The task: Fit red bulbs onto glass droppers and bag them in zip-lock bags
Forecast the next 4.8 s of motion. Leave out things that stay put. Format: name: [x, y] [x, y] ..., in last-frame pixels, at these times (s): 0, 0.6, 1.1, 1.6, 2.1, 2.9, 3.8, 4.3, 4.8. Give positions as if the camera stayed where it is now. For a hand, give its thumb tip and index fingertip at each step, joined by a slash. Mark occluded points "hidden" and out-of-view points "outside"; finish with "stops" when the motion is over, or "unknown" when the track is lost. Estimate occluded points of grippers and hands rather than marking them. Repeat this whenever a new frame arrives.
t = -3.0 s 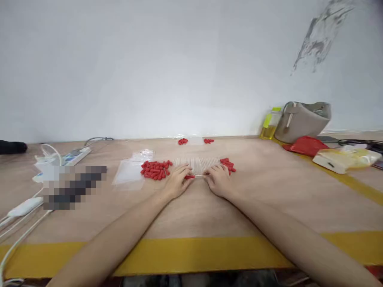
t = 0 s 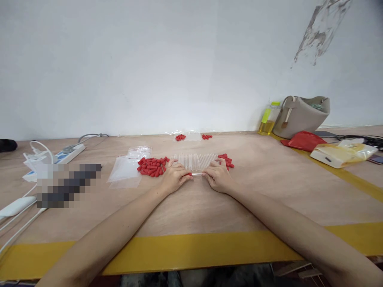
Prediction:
red rubber bulb: [189, 174] [192, 171] [225, 149] [228, 156] stops
glass dropper tube: [198, 174] [202, 170] [233, 155] [233, 162] [234, 162] [231, 164] stops
red rubber bulb: hidden hidden hidden hidden hidden hidden [241, 153] [204, 171] [203, 172]
left hand: [194, 177]/[192, 176] [189, 174]/[189, 164] [182, 170]/[181, 164] [182, 170]/[181, 164] [181, 170]/[181, 164] [181, 169]/[181, 164] [182, 158]/[177, 159] [185, 171]/[184, 171] [188, 173]/[190, 172]
right hand: [204, 173]/[204, 176] [208, 168]/[206, 170] [234, 156]/[234, 159] [233, 165]/[235, 167] [229, 162]/[234, 166] [229, 159]/[232, 165] [235, 150]/[236, 150] [203, 173]/[200, 172] [203, 173]/[198, 171]

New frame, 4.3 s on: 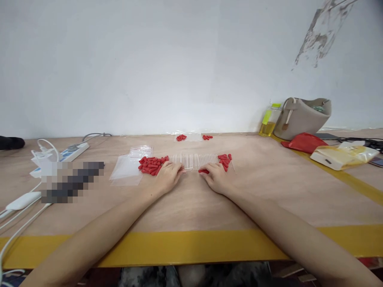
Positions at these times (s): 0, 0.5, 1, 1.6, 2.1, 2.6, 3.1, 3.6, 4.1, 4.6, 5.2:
red rubber bulb: [203, 171] [202, 171] [201, 171] [202, 176] [202, 177] [199, 176] [200, 169] [232, 147] [228, 156] hidden hidden
glass dropper tube: [187, 169] [191, 171] [191, 171] [194, 175] [193, 177] [192, 176] [192, 171] [233, 157] [232, 165] hidden hidden
left hand: [184, 171]/[183, 171] [187, 173]/[189, 171] [189, 175]/[190, 173] [189, 178]/[192, 176] [191, 179]/[192, 178] [192, 179]/[195, 178] [192, 176]/[194, 172] [181, 169]/[182, 165] [181, 170]/[183, 166] [181, 169]/[180, 165] [181, 160]/[176, 161]
right hand: [202, 173]/[200, 172] [202, 173]/[197, 171] [201, 174]/[196, 172] [201, 176]/[198, 177] [199, 178]/[199, 177] [197, 179]/[194, 177] [199, 171]/[198, 167] [229, 149]/[229, 148] [227, 154]/[229, 153] [223, 158]/[225, 160] [225, 161]/[226, 166]

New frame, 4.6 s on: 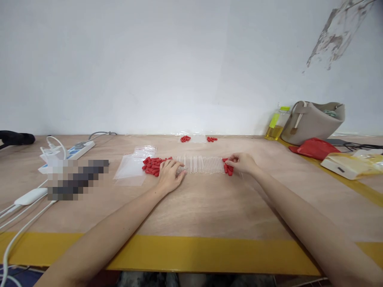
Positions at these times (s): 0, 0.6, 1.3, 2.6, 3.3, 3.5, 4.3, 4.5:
red rubber bulb: [229, 162] [233, 162] [206, 175] [207, 176] [206, 178] stops
glass dropper tube: hidden hidden [187, 163] [196, 175] [198, 177] stops
left hand: [185, 171]/[184, 167] [185, 162]/[180, 163] [187, 156]/[182, 156] [187, 176]/[194, 175] [188, 177]/[196, 176] [189, 178]/[196, 178] [193, 179]/[198, 180] [193, 180]/[199, 180]
right hand: [228, 161]/[230, 163] [230, 164]/[231, 169] [207, 176]/[207, 177] [204, 179]/[202, 177] stops

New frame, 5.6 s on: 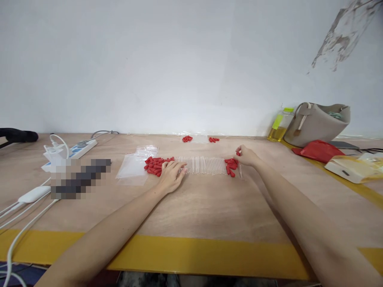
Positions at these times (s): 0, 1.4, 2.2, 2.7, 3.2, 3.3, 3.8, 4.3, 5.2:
red rubber bulb: [238, 152] [239, 160] stops
red rubber bulb: hidden [228, 163] [213, 175] [212, 176] [211, 175] [211, 176] [211, 178] [211, 179] [221, 163]
glass dropper tube: hidden [193, 164] [192, 161] [201, 174] [201, 176] [202, 176] [202, 178] [202, 179] [207, 169]
left hand: [185, 169]/[187, 166] [194, 162]/[188, 162] [193, 158]/[191, 159] [195, 175]/[198, 174] [193, 176]/[200, 175] [193, 177]/[200, 176] [195, 179]/[202, 177] [195, 179]/[204, 178] [196, 176]/[200, 168]
right hand: [236, 158]/[236, 152] [225, 166]/[222, 162] [214, 177]/[208, 175] [212, 178]/[208, 175] [211, 178]/[206, 175] [211, 178]/[206, 176] [210, 180]/[208, 180] [208, 181]/[206, 180] [216, 164]/[217, 160]

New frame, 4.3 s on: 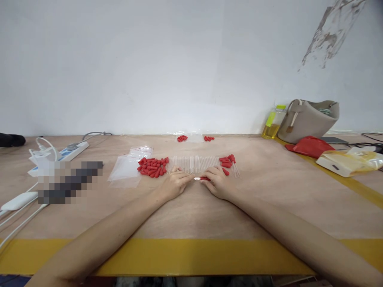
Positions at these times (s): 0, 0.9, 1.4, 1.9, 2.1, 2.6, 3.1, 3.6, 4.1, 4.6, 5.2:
red rubber bulb: [205, 179] [214, 161] [234, 148] [232, 154] hidden hidden hidden hidden hidden hidden hidden
glass dropper tube: [196, 179] [201, 169] [234, 161] [234, 166] hidden hidden hidden hidden hidden hidden hidden
red rubber bulb: hidden hidden [226, 172] [226, 172] [226, 172] [228, 169] [222, 170] [218, 168] [204, 171] [203, 174] [202, 177]
glass dropper tube: hidden hidden hidden hidden hidden hidden [192, 164] [191, 162] [192, 171] [194, 173] [195, 177]
left hand: [189, 179]/[198, 178] [190, 176]/[194, 167] [188, 174]/[191, 170] [188, 174]/[191, 171] [188, 174]/[191, 171] [185, 168]/[182, 167] [194, 160]/[185, 160] [192, 163]/[191, 163] [187, 174]/[191, 172] [187, 175]/[192, 173] [184, 175]/[194, 175]
right hand: [202, 180]/[200, 180] [209, 163]/[210, 159] [230, 149]/[229, 148] [229, 154]/[229, 152] [227, 160]/[229, 163] [225, 169]/[230, 173] [221, 170]/[225, 172] [216, 168]/[216, 166] [204, 173]/[200, 172] [201, 177]/[199, 175] [201, 178]/[198, 178]

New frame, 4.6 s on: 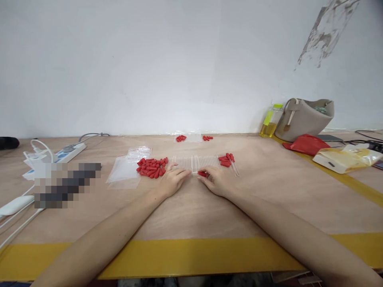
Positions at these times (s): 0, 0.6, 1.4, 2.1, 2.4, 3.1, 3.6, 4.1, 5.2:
red rubber bulb: [203, 174] [202, 177] [202, 172] [238, 147] [237, 153] [235, 158] [235, 158] hidden hidden
glass dropper tube: [193, 173] [195, 177] [194, 174] [237, 157] [238, 165] [239, 167] [239, 167] hidden hidden
red rubber bulb: hidden hidden hidden hidden hidden hidden hidden [226, 159] [211, 178]
left hand: [186, 175]/[192, 173] [184, 175]/[194, 175] [191, 176]/[197, 173] [186, 171]/[187, 165] [186, 172]/[187, 167] [186, 172]/[187, 167] [186, 172]/[187, 167] [187, 172]/[187, 168] [194, 159]/[189, 160]
right hand: [200, 177]/[199, 175] [201, 178]/[198, 178] [199, 174]/[197, 173] [232, 141]/[234, 147] [230, 152]/[230, 155] [237, 148]/[234, 153] [237, 148]/[235, 151] [222, 164]/[226, 165] [211, 179]/[208, 177]

